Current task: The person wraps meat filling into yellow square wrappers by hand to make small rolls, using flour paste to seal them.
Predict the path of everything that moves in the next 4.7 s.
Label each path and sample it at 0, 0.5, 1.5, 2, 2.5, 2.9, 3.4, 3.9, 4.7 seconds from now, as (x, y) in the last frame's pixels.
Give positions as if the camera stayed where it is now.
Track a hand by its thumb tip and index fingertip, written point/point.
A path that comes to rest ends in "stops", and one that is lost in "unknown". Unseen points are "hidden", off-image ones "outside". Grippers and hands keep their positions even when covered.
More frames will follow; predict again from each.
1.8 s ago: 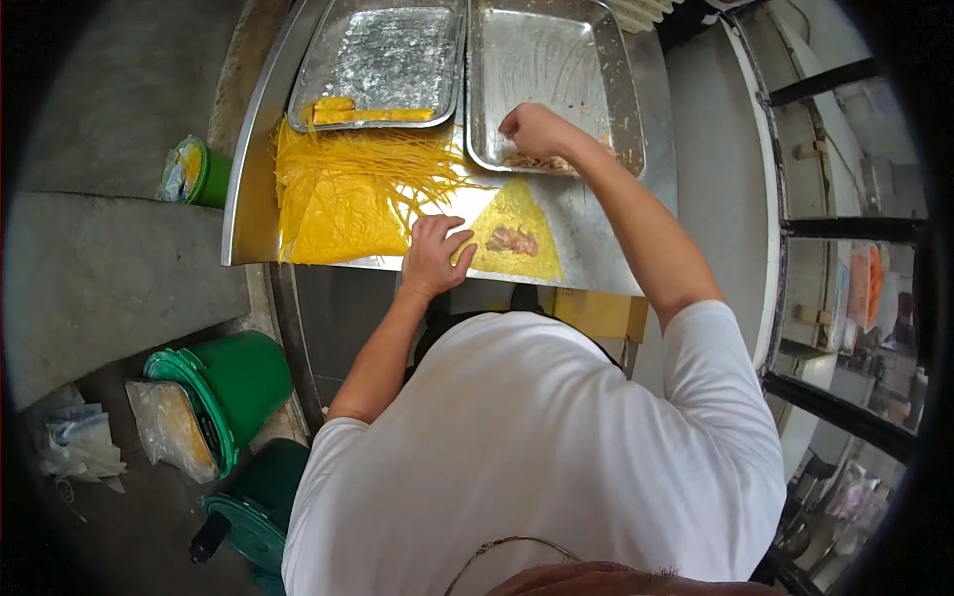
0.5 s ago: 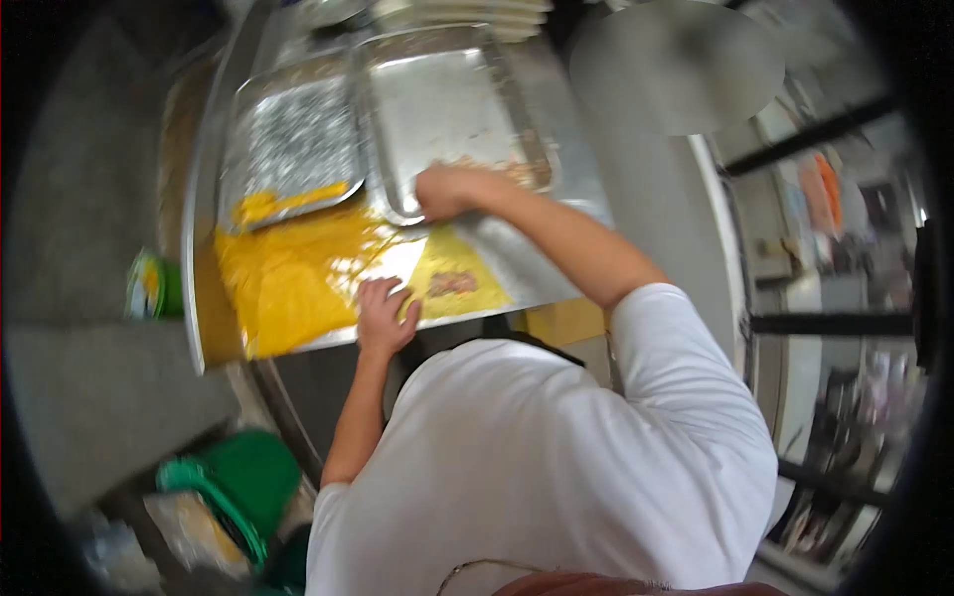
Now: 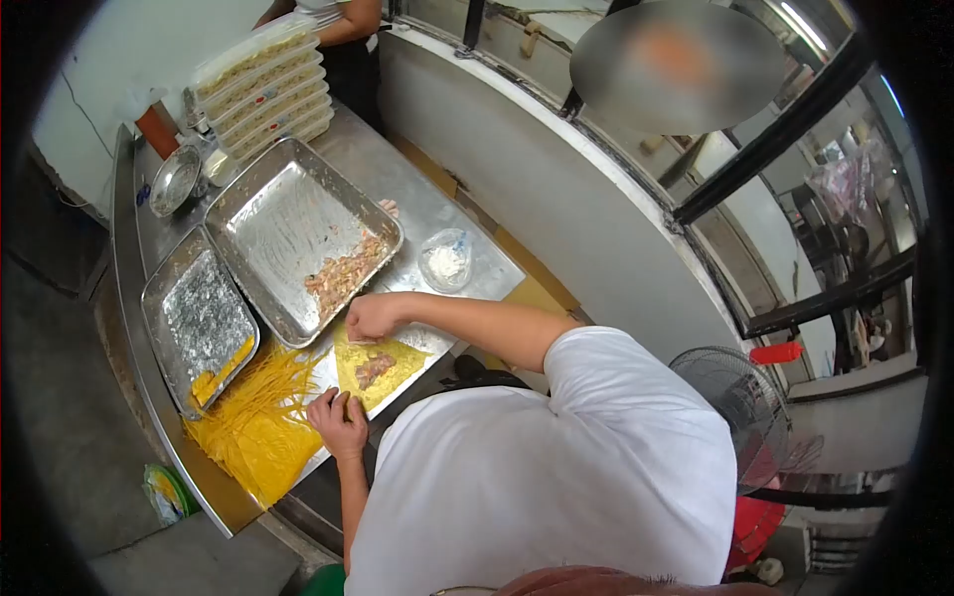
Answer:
portion of pink meat filling: hidden (370, 334) (361, 379) (364, 377) (362, 379) (371, 372) (367, 374) (371, 370) (364, 378)
right hand: (358, 338)/(360, 345) (368, 331)/(368, 337) (372, 376)/(369, 375) (373, 362)/(369, 360) (380, 368)/(372, 367) (388, 333)/(382, 333) (376, 368)/(376, 362) (374, 353)/(374, 353) (360, 362)/(363, 361)

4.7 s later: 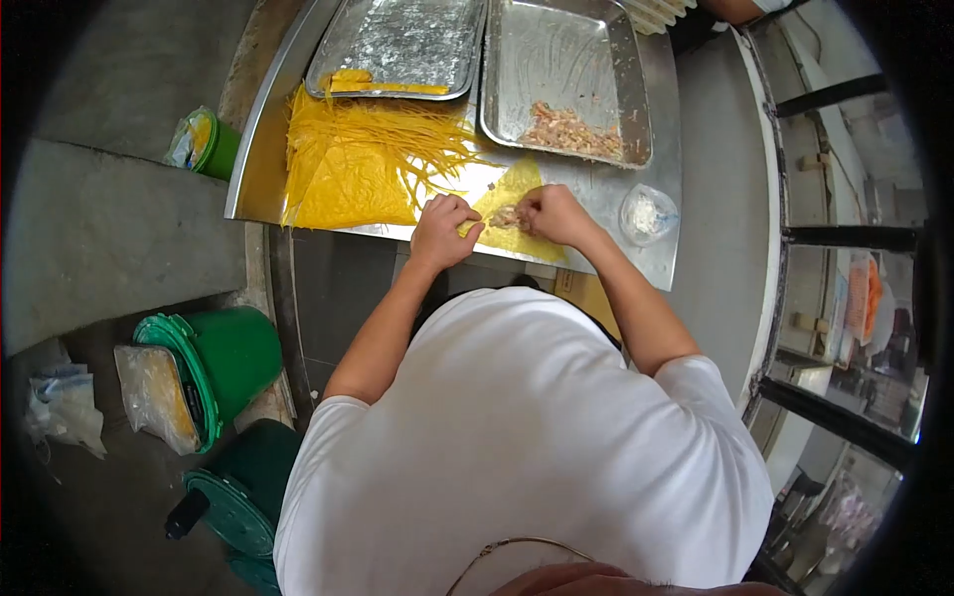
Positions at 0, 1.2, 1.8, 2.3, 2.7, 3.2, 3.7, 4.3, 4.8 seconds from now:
right hand: (526, 205)/(527, 207) (562, 175)/(550, 168) (600, 159)/(600, 128) (598, 196)/(607, 173) (575, 197)/(598, 147) (578, 229)/(589, 207) (570, 241)/(574, 236) (557, 228)/(555, 233) (546, 243)/(547, 248)

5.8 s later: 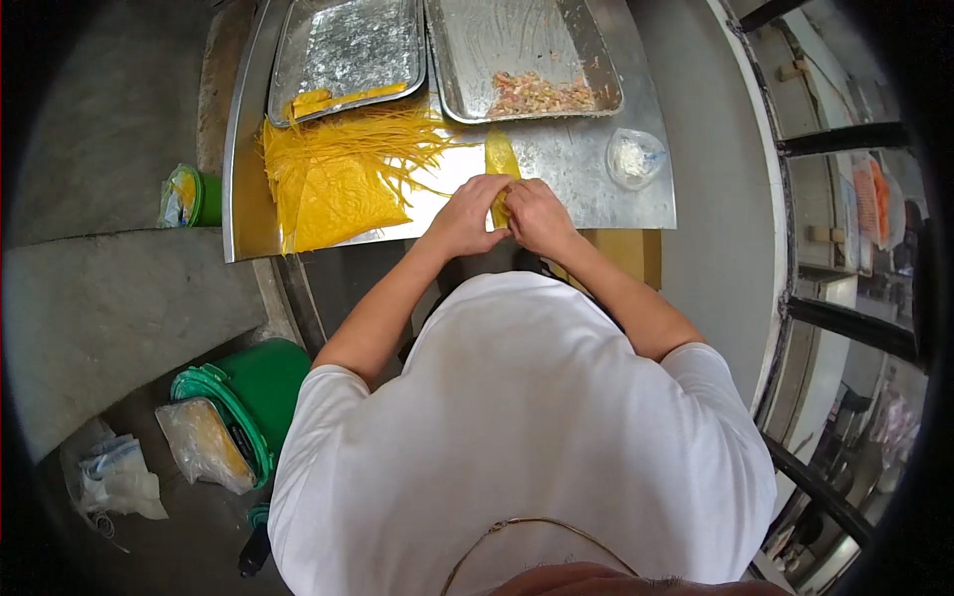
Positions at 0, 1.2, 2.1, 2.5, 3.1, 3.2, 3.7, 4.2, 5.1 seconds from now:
yellow wrapper for a meat roll: (501, 179) (512, 195) (511, 181) (516, 187) (524, 194) (523, 194) (522, 195) (523, 196) (517, 187)
left hand: (505, 226)/(506, 179) (514, 218)/(512, 204) (510, 197)/(509, 181) (511, 201)/(513, 183) (518, 209)/(520, 190) (518, 208)/(519, 189) (515, 209)/(517, 191) (516, 209)/(518, 193) (519, 197)/(514, 180)
right hand: (514, 213)/(510, 202) (523, 218)/(521, 204) (520, 200)/(521, 180) (641, 180)/(642, 151) (642, 175)/(631, 145) (618, 178)/(603, 147) (575, 165)/(547, 135) (588, 182)/(594, 129) (529, 200)/(527, 186)

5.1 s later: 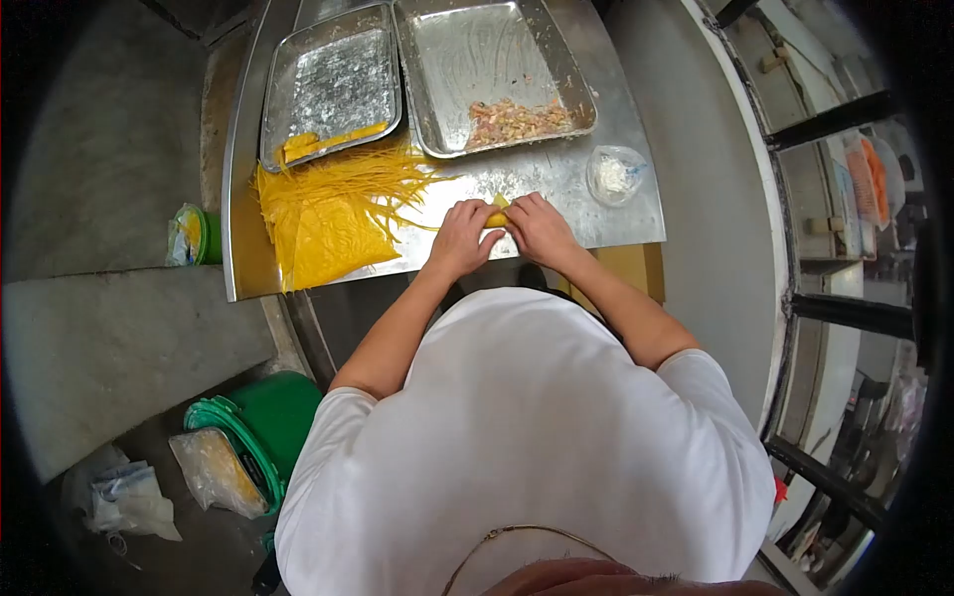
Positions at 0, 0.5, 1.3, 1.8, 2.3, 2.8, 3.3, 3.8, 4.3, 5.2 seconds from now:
yellow wrapper for a meat roll: (498, 216) (500, 196) (474, 199) (323, 125) (332, 132) stops
small bunch of yellow wrappers: hidden hidden hidden hidden hidden hidden (349, 235) (334, 244) (324, 244) (322, 261)
left hand: (499, 225)/(494, 209) (495, 203)/(493, 184) (365, 223)/(347, 212) (336, 222)/(324, 212) (336, 223)/(326, 212) (329, 246)/(316, 229) (346, 257)/(341, 251) (335, 252)/(335, 247) (295, 212)/(295, 200) (317, 271)/(312, 259)
right hand: (510, 227)/(507, 214) (510, 213)/(506, 182) (475, 202)/(463, 186) (331, 128)/(328, 122) (327, 114)/(321, 106) (452, 233)/(442, 221) (502, 261)/(493, 249) (364, 268)/(358, 260) (361, 265)/(365, 263) (351, 259)/(350, 252)

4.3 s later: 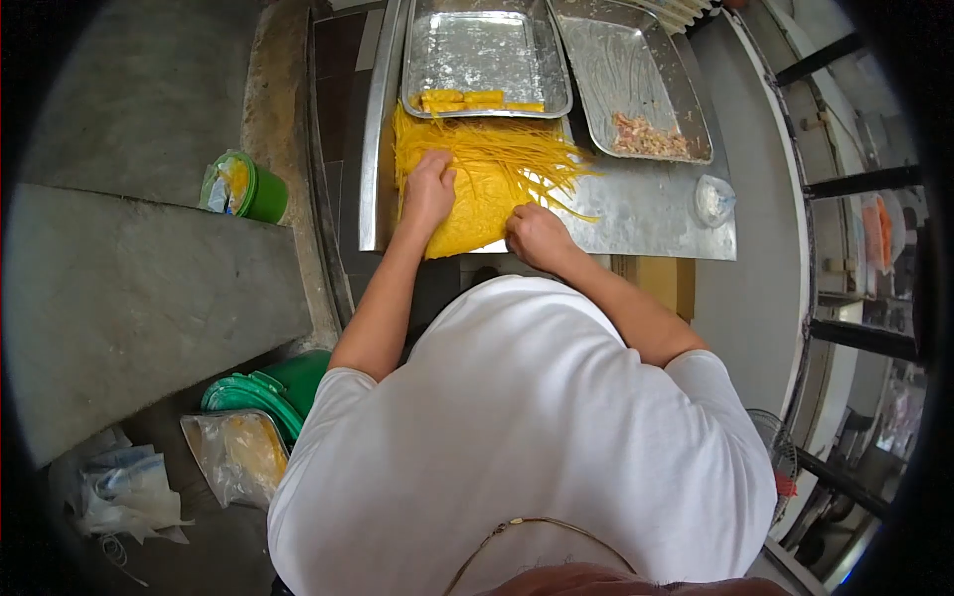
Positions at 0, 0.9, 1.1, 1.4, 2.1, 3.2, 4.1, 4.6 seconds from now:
thin triangular yellow wrapper: hidden (480, 224) (475, 205) (483, 209) (519, 114) (644, 197) (626, 227) (624, 226)
small bunch of yellow wrappers: (468, 209) (470, 225) (466, 206) (475, 209) (507, 111) (631, 195) (613, 228) (611, 224)
left hand: (448, 166)/(449, 153) (467, 234)/(466, 220) (458, 219)/(444, 209) (475, 231)/(456, 212) (514, 235)/(511, 210) (643, 195)/(637, 191) (627, 207)/(606, 213) (619, 206)/(611, 208)
right hand: (513, 237)/(515, 236) (514, 228)/(510, 221) (515, 205)/(511, 202) (514, 213)/(510, 210) (569, 108)/(561, 101) (663, 181)/(658, 178) (641, 205)/(645, 205) (644, 191)/(644, 191)

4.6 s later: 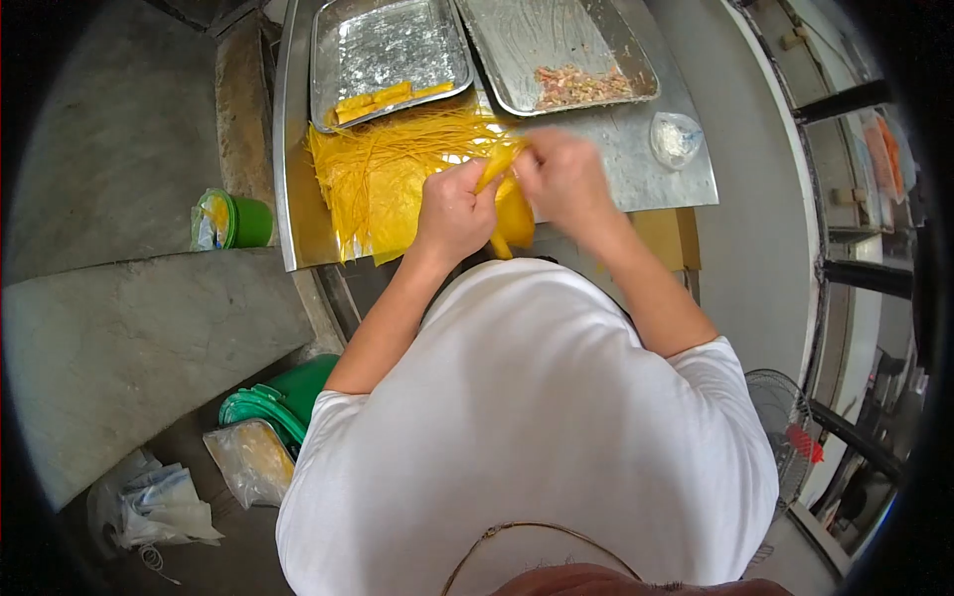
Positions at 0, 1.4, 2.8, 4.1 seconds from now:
thin triangular yellow wrapper: (510, 197) (423, 195) (522, 191) (557, 180)
small bunch of yellow wrappers: (502, 197) (404, 196) (421, 183) (416, 188)
left hand: (498, 176)/(490, 180) (391, 144)/(391, 147) (409, 199)/(401, 181) (391, 177)/(369, 160)
right hand: (524, 151)/(531, 150) (440, 208)/(439, 201) (553, 186)/(555, 197) (595, 159)/(593, 163)

